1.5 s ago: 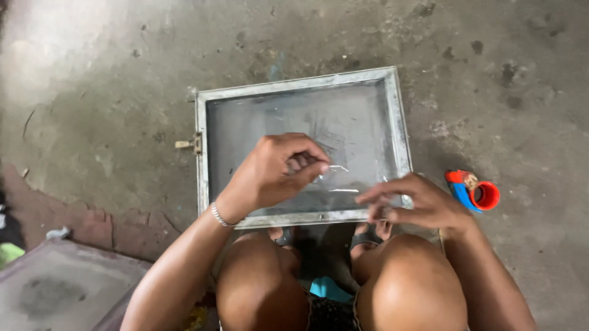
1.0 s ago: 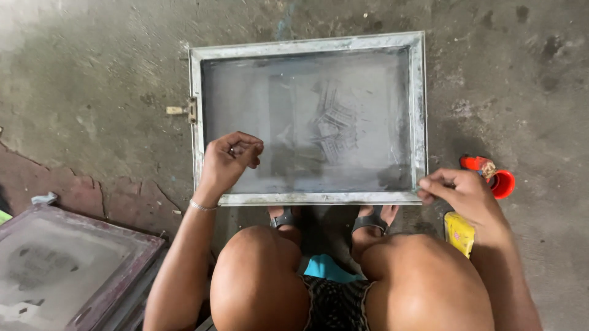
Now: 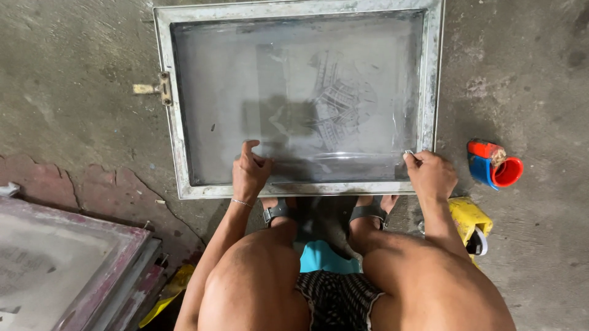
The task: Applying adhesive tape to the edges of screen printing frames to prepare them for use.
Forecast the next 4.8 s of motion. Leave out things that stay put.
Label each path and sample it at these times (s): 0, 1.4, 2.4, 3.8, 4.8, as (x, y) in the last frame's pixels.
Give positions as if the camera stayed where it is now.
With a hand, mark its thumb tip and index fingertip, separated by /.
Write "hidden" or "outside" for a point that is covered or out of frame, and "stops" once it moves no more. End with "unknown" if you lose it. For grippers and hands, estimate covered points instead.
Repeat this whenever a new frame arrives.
red and blue tape dispenser: (492, 165) (492, 165) (413, 178) (425, 185) (467, 164)
clear tape strip: hidden hidden hidden (318, 176) (404, 226)
left hand: (270, 162)/(257, 145) (284, 197)/(283, 168) (418, 180)/(420, 165) (241, 168)/(240, 166) (374, 213)/(378, 210)
right hand: (409, 157)/(415, 159) (380, 192)/(394, 164) (393, 201)/(419, 179) (421, 199)/(440, 201) (460, 217)/(431, 169)

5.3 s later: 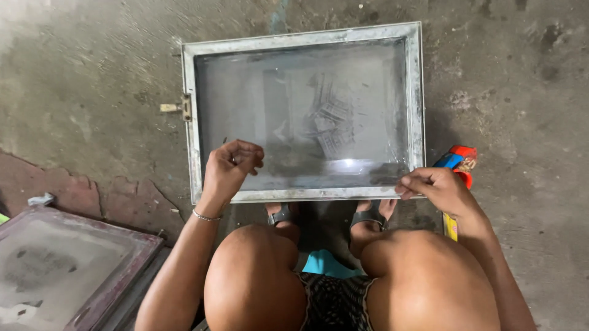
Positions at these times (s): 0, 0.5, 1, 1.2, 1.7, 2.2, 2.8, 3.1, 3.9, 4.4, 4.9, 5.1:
red and blue tape dispenser: (457, 164) (457, 164) (457, 164) (457, 164) (457, 164) (457, 164) (457, 164) (454, 166) (376, 166) (333, 104) (418, 58) (450, 48)
clear tape strip: (335, 170) (336, 172) (333, 175) (334, 176) (335, 176) (332, 177) (343, 179) (343, 179) hidden hidden hidden hidden
clear tape strip: hidden hidden hidden hidden hidden hidden hidden hidden hidden hidden (315, 50) (313, 80)
left hand: (258, 155)/(262, 151) (272, 170)/(274, 169) (270, 177)/(263, 165) (272, 179)/(260, 166) (273, 180)/(261, 168) (292, 188)/(291, 175) (306, 208)/(296, 186) (303, 189)/(295, 181) (354, 152)/(354, 151) (308, 95)/(310, 94) (246, 54)/(247, 58) (304, 79)/(311, 74)
right hand: (401, 182)/(399, 184) (401, 173)/(406, 174) (395, 174)/(400, 174) (396, 174)/(400, 173) (397, 175)/(402, 172) (371, 174)/(372, 169) (407, 167)/(414, 171) (441, 164)/(459, 183) (384, 191)/(402, 184) (333, 116)/(357, 121) (415, 65)/(435, 77) (446, 50)/(453, 71)

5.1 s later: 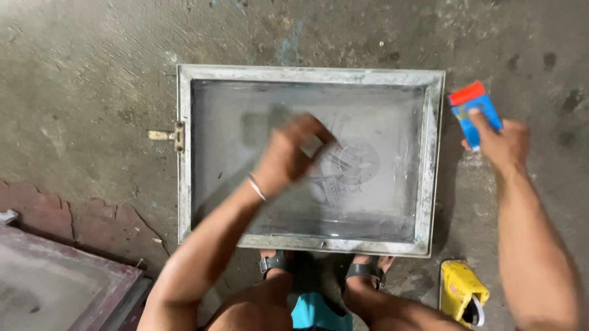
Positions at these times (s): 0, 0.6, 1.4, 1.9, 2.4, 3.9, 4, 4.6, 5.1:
red and blue tape dispenser: (474, 112) (498, 163) (498, 163) (498, 163) (498, 163) (495, 157) (489, 156) (372, 197) (432, 119)
clear tape strip: (335, 158) (364, 201) (347, 111) (344, 100) (345, 100) (347, 101) (347, 101) (347, 101) hidden
left hand: (321, 145)/(330, 143) (351, 194)/(350, 190) (276, 107)/(274, 100) (276, 106)/(276, 99) (277, 106)/(274, 100) (299, 132)/(285, 102) (318, 143)/(314, 114) (359, 176)/(361, 173) (251, 86)/(253, 86)
right hand: (471, 115)/(474, 136) (364, 243)/(361, 201) (416, 116)/(422, 114) (409, 109)/(410, 107) (409, 110)/(417, 100) (472, 166)/(488, 182) (464, 167)/(470, 175) (372, 223)/(372, 207) (429, 134)/(443, 138)

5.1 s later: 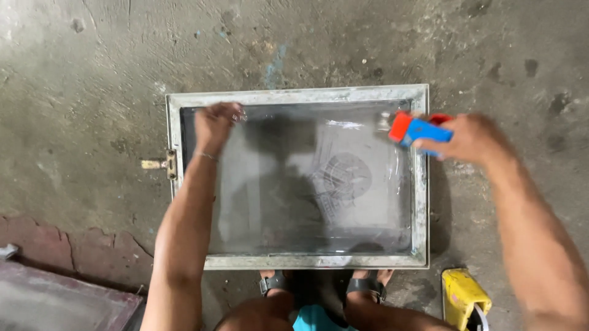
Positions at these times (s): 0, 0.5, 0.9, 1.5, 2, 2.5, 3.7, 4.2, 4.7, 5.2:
metal screen printing frame: (298, 177) (298, 177) (298, 177) (298, 177) (298, 177) (298, 177) (298, 177) (315, 160) hidden (380, 38)
red and blue tape dispenser: (420, 131) (478, 127) (485, 151) stops
clear tape strip: (318, 120) (372, 210) (372, 222) (338, 137) (330, 112) (331, 112) (335, 106) hidden hidden hidden
left hand: (239, 109)/(241, 109) (355, 196)/(367, 197) (357, 221)/(360, 220) (261, 121)/(261, 119) (258, 112)/(256, 108) (261, 118)/(241, 97) (230, 134)/(216, 112) (120, 197)/(138, 198) unknown
right hand: (418, 145)/(433, 148) (474, 123)/(473, 147) (392, 238)/(382, 199) (414, 154)/(414, 152) (402, 110)/(405, 108) (399, 111)/(413, 101) (430, 153)/(446, 142) (471, 231)/(460, 225) (468, 305)/(399, 302) (492, 164)/(491, 154)

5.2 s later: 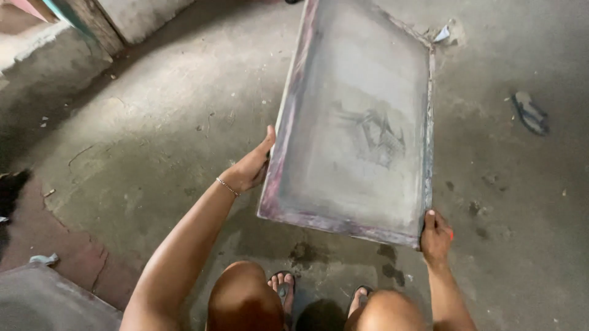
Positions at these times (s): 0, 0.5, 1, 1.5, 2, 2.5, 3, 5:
metal screen printing frame: (357, 124) (319, 217) (317, 213) (323, 212) stops
red and blue tape dispenser: (434, 227) (434, 227) (430, 226) (390, 232) (406, 259) (429, 250) (425, 281) (425, 281)
short piece of clear tape: hidden hidden hidden hidden hidden (383, 239) (416, 273) hidden
left hand: (267, 128)/(296, 146) (252, 239)/(253, 253) (257, 231)/(245, 220) (382, 206)/(386, 188) (376, 208)/(377, 210) (383, 234)/(385, 232) (404, 274)/(408, 268) unknown
right hand: (428, 213)/(428, 211) (394, 281)/(395, 279) (421, 234)/(436, 233) (388, 253)/(405, 247) (416, 281)/(436, 278) (421, 256)/(430, 268) (428, 277)/(419, 247) unknown

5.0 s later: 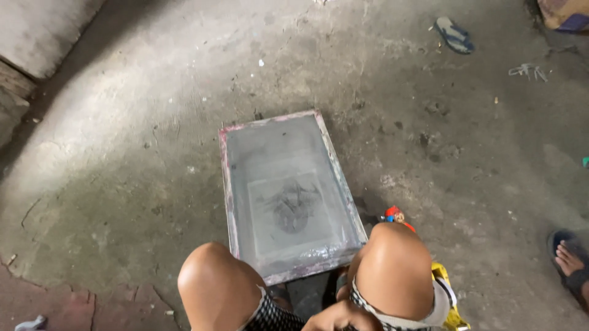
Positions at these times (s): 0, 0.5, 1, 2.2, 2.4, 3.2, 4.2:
metal screen printing frame: (288, 191) (288, 191) (288, 191) (288, 191) (288, 191) (215, 123) outside
short piece of clear tape: hidden hidden hidden (283, 214) (303, 207) (236, 180) outside

